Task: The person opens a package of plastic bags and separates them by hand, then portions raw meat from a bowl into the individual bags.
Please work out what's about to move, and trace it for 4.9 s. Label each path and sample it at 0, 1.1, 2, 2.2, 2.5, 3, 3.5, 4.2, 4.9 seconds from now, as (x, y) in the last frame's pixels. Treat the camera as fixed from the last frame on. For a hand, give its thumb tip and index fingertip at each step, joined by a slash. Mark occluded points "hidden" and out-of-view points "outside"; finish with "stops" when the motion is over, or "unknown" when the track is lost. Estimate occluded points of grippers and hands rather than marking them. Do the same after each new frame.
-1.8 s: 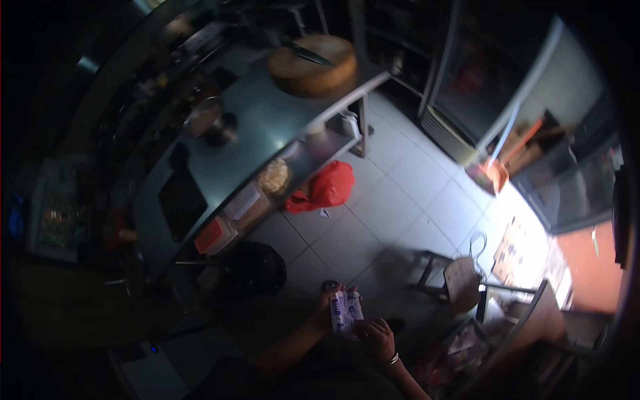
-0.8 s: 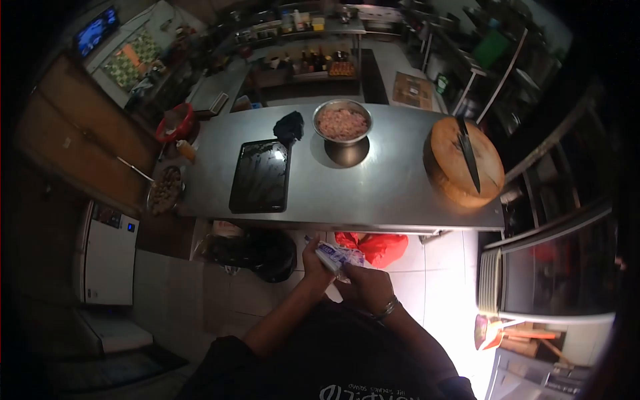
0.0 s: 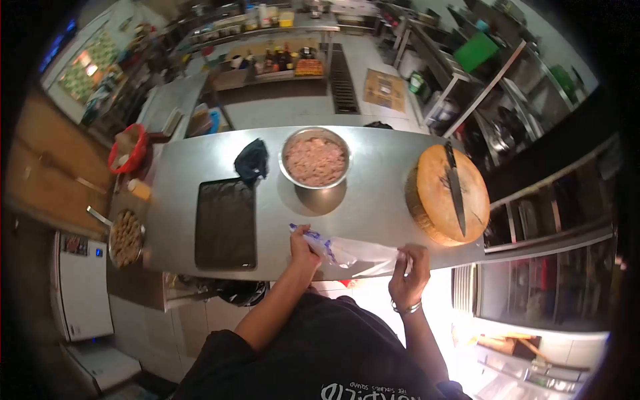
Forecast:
pack of plastic bags with purple print: (320, 245) (344, 215) (336, 217) (336, 217) (336, 217) (336, 217) (336, 217) (334, 217) (331, 237)
loose clear plastic bags: (368, 258) hidden (381, 252) (367, 267) (366, 265) (357, 270) (357, 268) (313, 302) (334, 275)
left hand: (306, 223)/(310, 225) (401, 244)/(396, 243) (374, 270)/(359, 267) (376, 270)/(362, 275) (355, 273)/(347, 274) (344, 268)/(345, 263) (350, 263)/(354, 261) (329, 271)/(321, 254) (329, 240)/(342, 246)
right hand: (405, 252)/(402, 247) (425, 259)/(431, 237) (398, 240)/(401, 239) (366, 278)/(377, 270) (377, 260)/(382, 253) (367, 271)/(358, 258) (361, 254)/(353, 239) (353, 212)/(359, 214) (357, 257)/(346, 244)

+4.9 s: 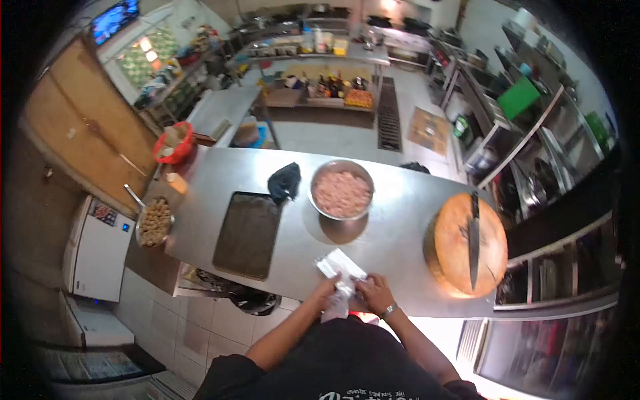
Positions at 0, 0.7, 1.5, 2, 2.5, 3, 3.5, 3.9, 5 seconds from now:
pack of plastic bags with purple print: (341, 267) (341, 264) (352, 262) (352, 257) (352, 257) (352, 257) (352, 257) (352, 257) (345, 262)
loose clear plastic bags: (336, 303) (336, 307) (325, 317) (346, 313) (344, 308) (345, 288) (357, 307) (345, 307) (327, 301)
left hand: (339, 269)/(350, 278) (341, 267)/(349, 275) (355, 285)/(350, 287) (377, 281)/(375, 289) (366, 277)/(366, 279) (305, 269)/(304, 269) (356, 311)/(350, 303) (337, 295)/(338, 299) (343, 282)/(326, 258)
right hand: (361, 290)/(352, 276) (366, 286)/(365, 283) (430, 255)/(435, 248) (397, 270)/(405, 246) (395, 290)/(404, 251) (399, 295)/(395, 291) (353, 299)/(359, 294) (365, 286)/(362, 274) (366, 269)/(369, 271)

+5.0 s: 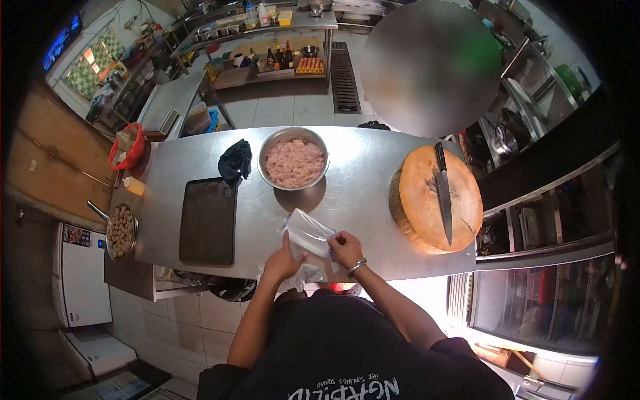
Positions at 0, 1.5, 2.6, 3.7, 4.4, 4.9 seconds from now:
loose clear plastic bags: (295, 277) (303, 271) (284, 295) (297, 270) (301, 295) (290, 286)
left hand: (308, 255)/(286, 232) (312, 247)/(299, 224) (279, 276)/(283, 252) (286, 257)/(281, 249) (291, 285)/(292, 270) (278, 284)/(276, 267)
right hand: (330, 237)/(334, 239) (426, 235)/(423, 229) (353, 238)/(347, 227) (340, 257)/(342, 245) (310, 274)/(304, 262) (309, 264)/(305, 250)

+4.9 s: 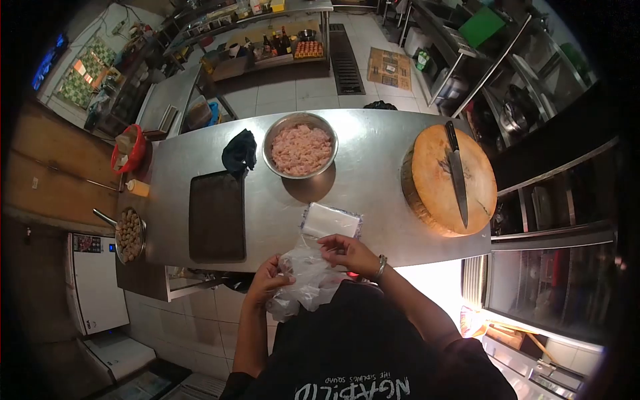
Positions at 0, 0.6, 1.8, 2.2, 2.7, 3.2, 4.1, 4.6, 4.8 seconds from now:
pack of plastic bags with purple print: (331, 222) (336, 227) (339, 230) (338, 231) (337, 229) (342, 225) (354, 216) stops
loose clear plastic bags: (305, 280) (280, 233) (290, 235) (295, 246) (296, 248) (341, 251) (286, 248) (305, 240) (327, 234)
left hand: (292, 279)/(289, 261) (321, 230)/(306, 200) (323, 223)/(311, 204) (325, 226)/(310, 211) (324, 226)/(308, 211) (356, 220)/(347, 210) (332, 248)/(309, 240) (325, 240)/(318, 242) (319, 241)/(320, 239)
right hand: (324, 256)/(319, 241) (355, 227)/(357, 223) (362, 226)/(363, 225) (369, 216)/(367, 221) (422, 180)/(422, 195) (376, 242)/(380, 236) (393, 170)/(392, 171) (340, 216)/(342, 216) (343, 222)/(340, 219)

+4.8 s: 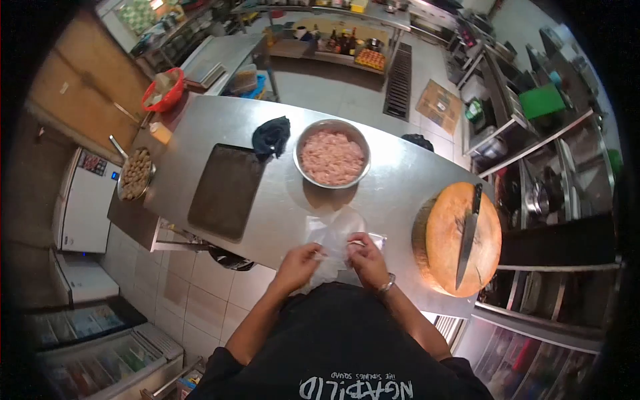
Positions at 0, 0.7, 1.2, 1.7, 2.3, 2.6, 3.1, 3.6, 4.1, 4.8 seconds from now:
loose clear plastic bags: (329, 252) (322, 261) (324, 260) (329, 241) (322, 238) (320, 246) (329, 261) (340, 249) (334, 239) (335, 254)
left hand: (319, 255)/(320, 253) (307, 244)/(306, 256) (308, 240)/(316, 249) (315, 236)/(322, 234) (312, 248)/(325, 254) (307, 248)/(322, 255) (323, 270)/(325, 276) (331, 258)/(327, 265) (315, 228)/(320, 228) (286, 219)/(303, 223)
right hand: (349, 246)/(347, 242) (344, 245)/(341, 243) (328, 252)/(325, 248) (321, 264)/(335, 241) (333, 262)/(333, 256) (338, 266)/(341, 260) (334, 290)/(338, 274) (348, 284)/(359, 256) (356, 276)/(373, 233) (347, 266)/(350, 249)

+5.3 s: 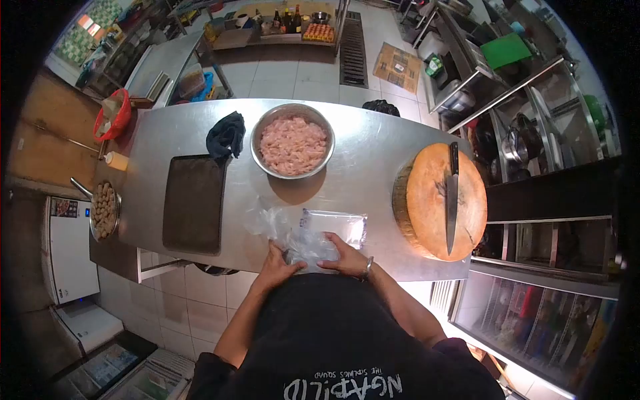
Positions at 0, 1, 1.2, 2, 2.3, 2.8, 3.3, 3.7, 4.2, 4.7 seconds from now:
loose clear plastic bags: (298, 241) (304, 239) (307, 240) (366, 162) (367, 157) (349, 151) (361, 151) (357, 180) stops
black-handled kitchen knife: (452, 196) (452, 196) (452, 196) (444, 197) (410, 200) (378, 210) (378, 210) (380, 204) stops
left hand: (301, 252)/(284, 232) (324, 268)/(304, 245) (326, 267)/(305, 245) (381, 180)/(367, 161) (384, 168)/(371, 150) (374, 168)/(361, 157) (378, 151)/(363, 144) (347, 238)/(340, 233) (324, 245)/(309, 239) (310, 254)/(310, 247)
right hand: (320, 264)/(322, 231) (338, 273)/(323, 234) (350, 271)/(339, 237) (446, 183)/(451, 186) (412, 195)/(418, 195) (377, 198)/(383, 198) (375, 201)/(384, 199) (360, 246)/(357, 239) (326, 243)/(325, 227) (316, 256)/(315, 254)

